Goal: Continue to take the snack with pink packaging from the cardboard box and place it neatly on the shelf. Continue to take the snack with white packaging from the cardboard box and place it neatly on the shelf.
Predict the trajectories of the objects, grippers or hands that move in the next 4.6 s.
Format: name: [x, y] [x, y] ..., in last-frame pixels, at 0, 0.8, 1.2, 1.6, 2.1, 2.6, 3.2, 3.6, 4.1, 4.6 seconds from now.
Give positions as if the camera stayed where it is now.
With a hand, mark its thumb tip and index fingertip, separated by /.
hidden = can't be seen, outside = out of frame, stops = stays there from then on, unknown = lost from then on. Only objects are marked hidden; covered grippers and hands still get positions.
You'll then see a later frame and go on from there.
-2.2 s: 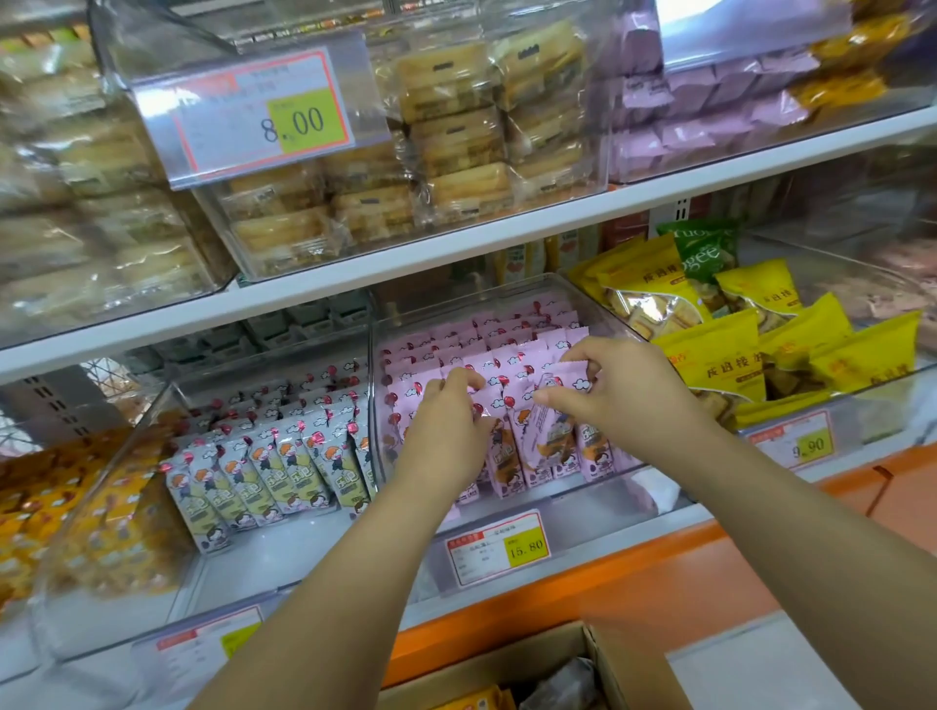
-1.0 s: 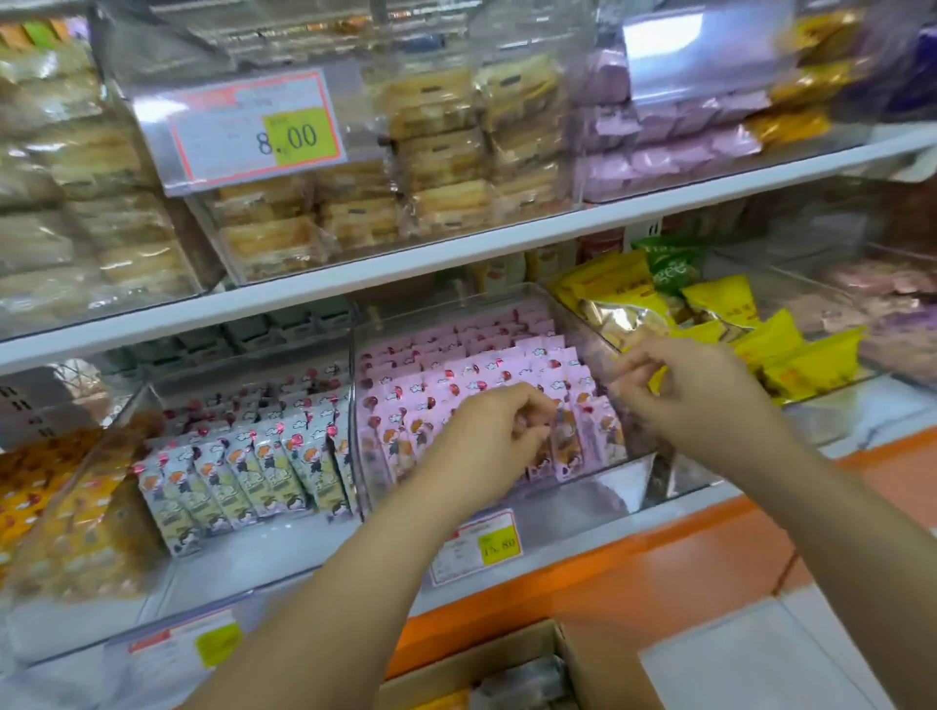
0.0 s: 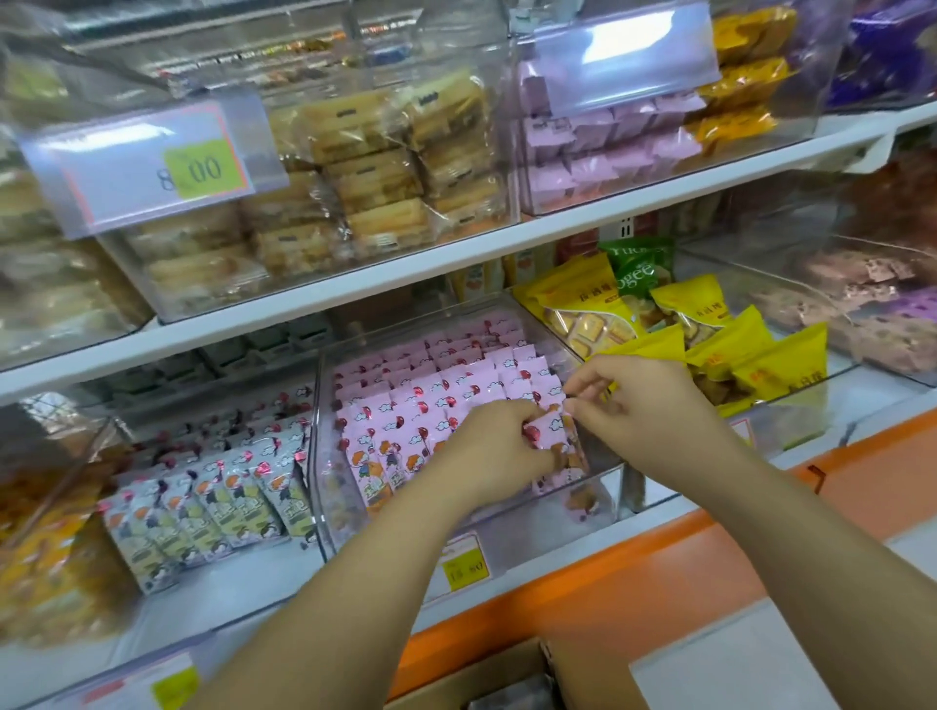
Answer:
left hand: [565, 446]/[547, 429] [392, 477]/[384, 436] [346, 505]/[356, 481] outside outside outside outside outside outside outside
right hand: [561, 400]/[564, 395] [467, 436]/[460, 436] [419, 570]/[414, 575] outside outside outside outside outside outside outside

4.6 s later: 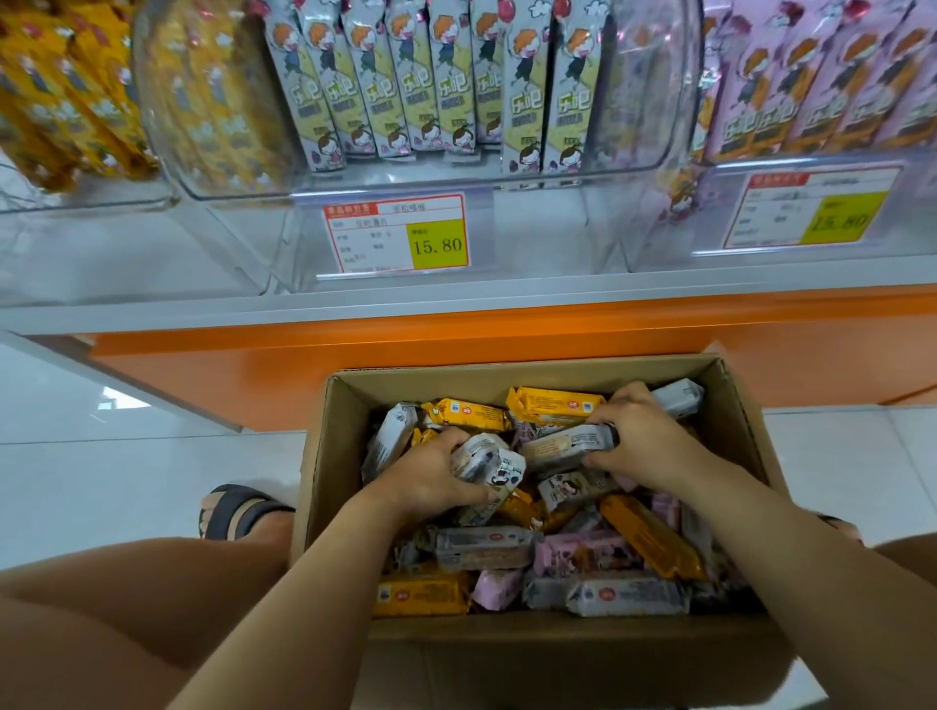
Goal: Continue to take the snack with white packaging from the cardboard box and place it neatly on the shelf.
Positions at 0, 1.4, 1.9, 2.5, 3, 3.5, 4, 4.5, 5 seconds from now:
bunch of white snack packets: [567, 447] [501, 469] [496, 464] [490, 475] [490, 470] [490, 463] [494, 450] [521, 426] [555, 47]
left hand: [499, 491]/[476, 445] [488, 502]/[475, 419] [485, 492]/[482, 428] [460, 506]/[466, 433] [469, 512]/[475, 450] [490, 502]/[475, 433] [490, 485]/[485, 421] [518, 472]/[508, 383] [527, 217]/outside
right hand: [578, 458]/[579, 429] [505, 494]/[518, 428] [509, 475]/[508, 419] [494, 503]/[496, 434] [495, 490]/[499, 425] [493, 491]/[493, 414] [495, 466]/[495, 400] [526, 451]/[519, 350] unknown

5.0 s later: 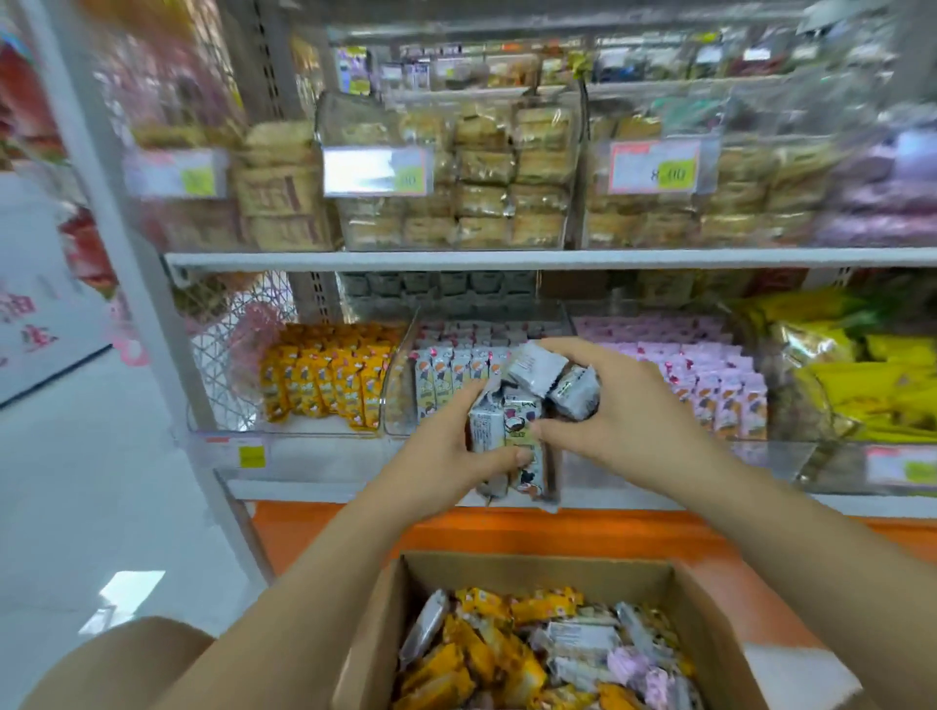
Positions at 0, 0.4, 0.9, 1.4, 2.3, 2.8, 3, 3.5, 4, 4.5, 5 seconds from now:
bunch of white snack packets: [529, 417] [511, 352] [494, 381] [505, 409] hidden hidden hidden hidden hidden hidden hidden
white snack packet: hidden hidden hidden [474, 381] [408, 333] [383, 338] [397, 341] [417, 318] [461, 354] [480, 362] [476, 370]
white snack packet: hidden hidden hidden hidden [455, 393] [441, 382] [451, 356] [452, 351] [487, 356] [501, 367] [497, 377]
left hand: [525, 448]/[502, 375] [511, 375]/[501, 327] [497, 385]/[463, 336] [488, 407]/[490, 382] [434, 345]/[427, 320] [412, 349]/[408, 326] [409, 347]/[408, 314] [426, 350]/[414, 337] [478, 374]/[473, 352] [492, 379]/[483, 345] [479, 415]/[487, 407]
right hand: [528, 426]/[522, 342] [512, 346]/[507, 290] [497, 390]/[502, 344] [525, 392]/[521, 376] [460, 408]/[460, 399] [445, 379]/[442, 361] [446, 355]/[461, 334] [466, 324]/[469, 340] [482, 348]/[490, 338] [507, 359]/[513, 337] [517, 426]/[529, 419]

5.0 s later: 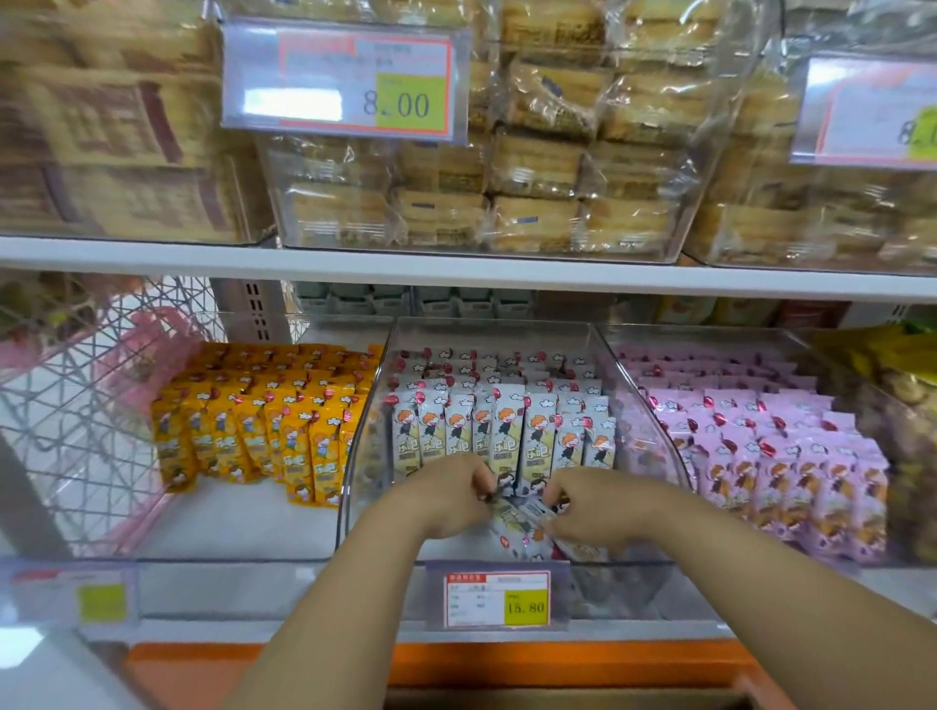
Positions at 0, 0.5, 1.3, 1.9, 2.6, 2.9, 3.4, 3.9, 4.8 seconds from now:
pair of white snack packets: [524, 524] [519, 537] [507, 432] [487, 436] [460, 449] [459, 456] [463, 457] [461, 467] [461, 467]
white snack packet: hidden hidden hidden hidden hidden hidden hidden [549, 553] [468, 390]
left hand: [490, 500]/[500, 486] [486, 547]/[495, 500] [457, 464]/[425, 431] [478, 434]/[449, 429] [440, 455]/[422, 421] [447, 481]/[431, 441] [452, 476]/[432, 409] [458, 475]/[468, 417] [431, 416]/[437, 388]
right hand: [547, 519]/[557, 498] [526, 521]/[521, 507] [552, 396]/[556, 396] [480, 398]/[489, 387] [459, 422]/[468, 379] [469, 435]/[466, 394] [523, 492]/[491, 471] [498, 547]/[516, 571] [495, 375]/[512, 331]

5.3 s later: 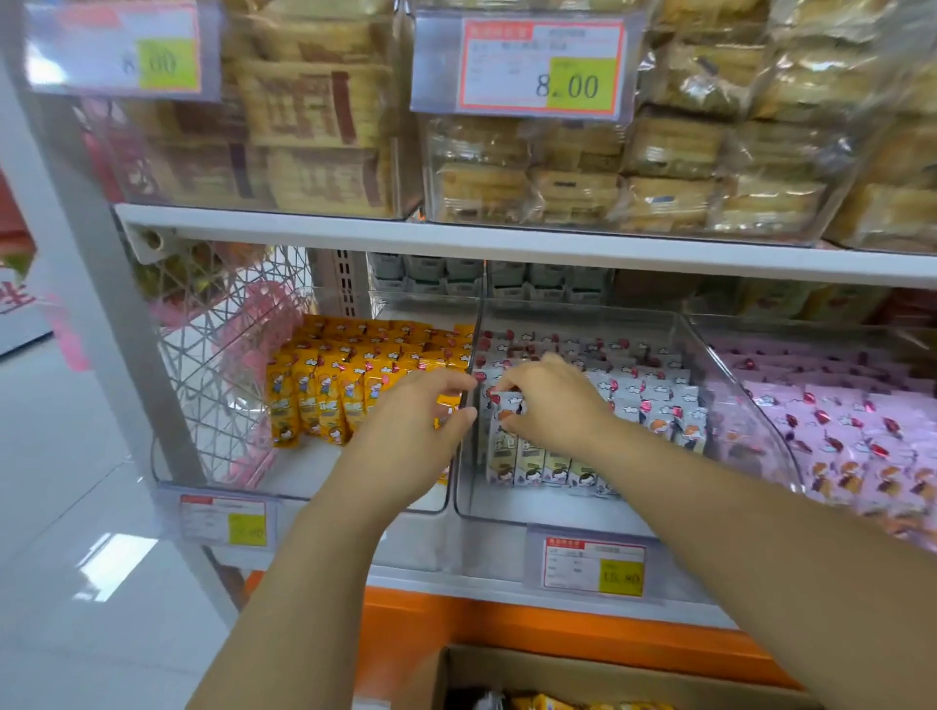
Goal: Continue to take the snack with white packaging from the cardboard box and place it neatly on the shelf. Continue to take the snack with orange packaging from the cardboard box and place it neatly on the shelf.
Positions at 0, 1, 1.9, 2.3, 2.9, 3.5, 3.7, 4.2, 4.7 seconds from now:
left hand: [470, 399]/[479, 372] [616, 702]/[633, 683] outside outside outside outside outside outside outside
right hand: [497, 411]/[492, 377] outside/[688, 703] outside outside outside outside outside outside outside

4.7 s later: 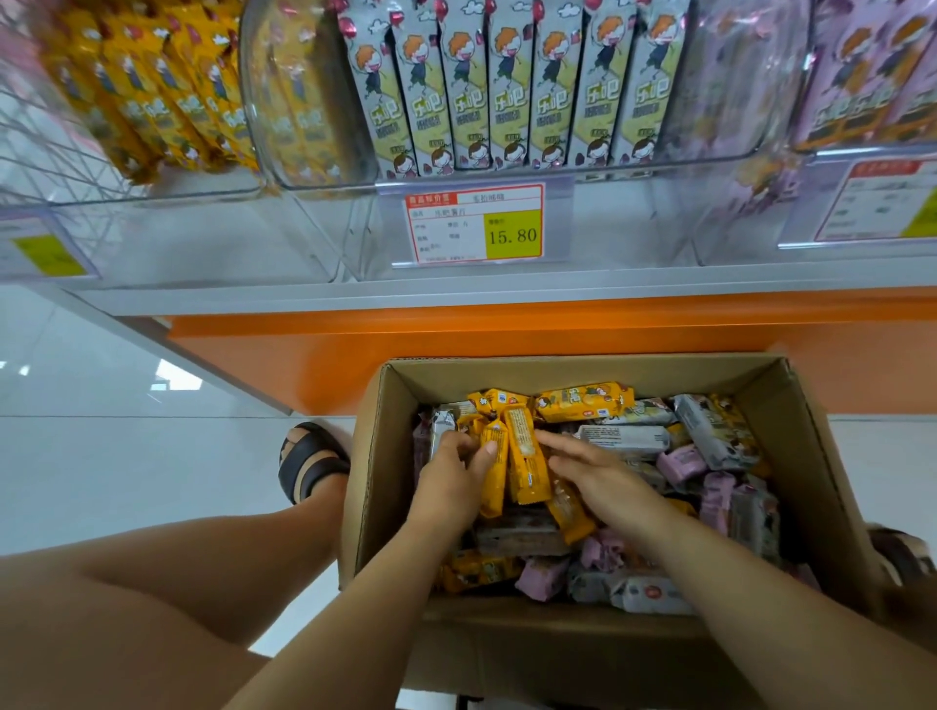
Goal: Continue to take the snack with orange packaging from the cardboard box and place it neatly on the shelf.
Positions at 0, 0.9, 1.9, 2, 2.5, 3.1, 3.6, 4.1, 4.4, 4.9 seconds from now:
bunch of orange snack packets: [515, 464] [506, 451] hidden hidden outside [125, 113] [170, 139] [158, 115] outside [24, 1]
left hand: [492, 437]/[476, 434] [511, 479]/[501, 425] unknown
right hand: [543, 457]/[523, 425] [511, 457]/[526, 422] unknown

